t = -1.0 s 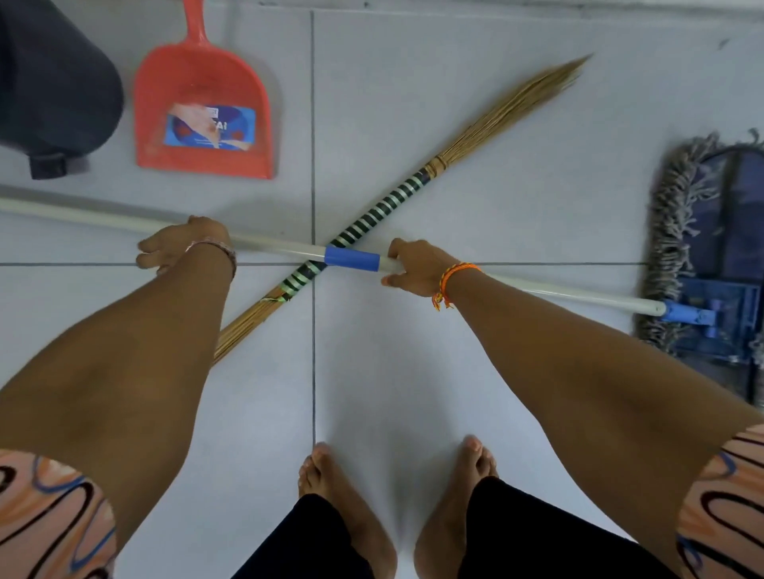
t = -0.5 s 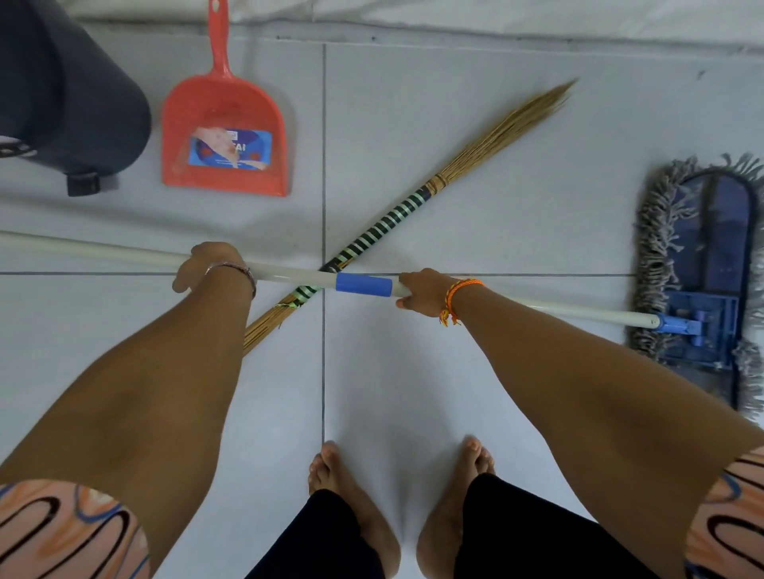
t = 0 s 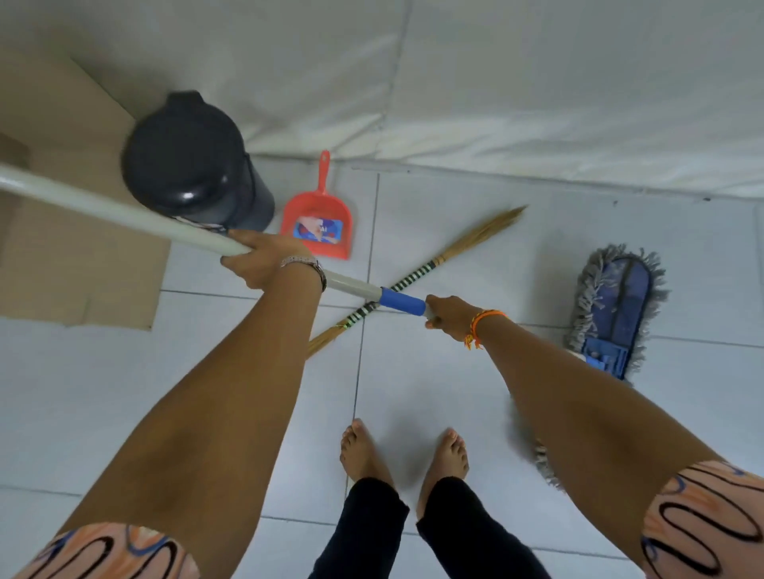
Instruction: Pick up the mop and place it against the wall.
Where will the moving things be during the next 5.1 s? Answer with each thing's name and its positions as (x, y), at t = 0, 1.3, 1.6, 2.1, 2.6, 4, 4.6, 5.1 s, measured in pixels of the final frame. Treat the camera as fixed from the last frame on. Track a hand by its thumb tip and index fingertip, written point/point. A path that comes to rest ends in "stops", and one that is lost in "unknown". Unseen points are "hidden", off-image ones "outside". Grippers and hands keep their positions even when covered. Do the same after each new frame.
blue flat mop with white handle: (402, 302) hidden hidden hidden outside outside outside outside
right hand: (429, 324)/(434, 317) outside outside outside outside outside outside outside

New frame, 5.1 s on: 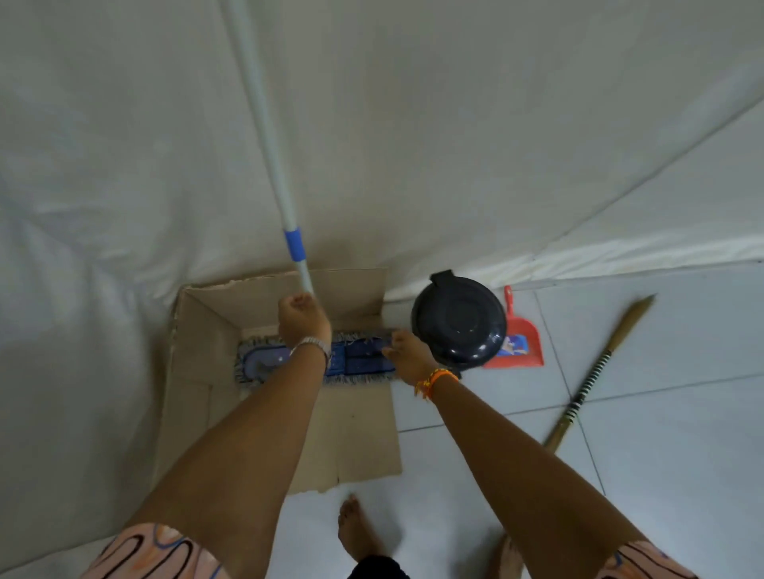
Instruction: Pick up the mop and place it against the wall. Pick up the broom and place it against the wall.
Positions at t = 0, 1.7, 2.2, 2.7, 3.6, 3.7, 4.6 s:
straw broom with striped grip: (587, 384) (587, 384) (584, 385) (601, 378) (713, 288) (691, 299) (407, 372)
right hand: (396, 355)/(402, 353) (713, 380)/(695, 353) (613, 369)/(599, 358) (635, 360)/(623, 358) (723, 324)/(706, 320) (699, 336)/(681, 332) (428, 402)/(417, 399)

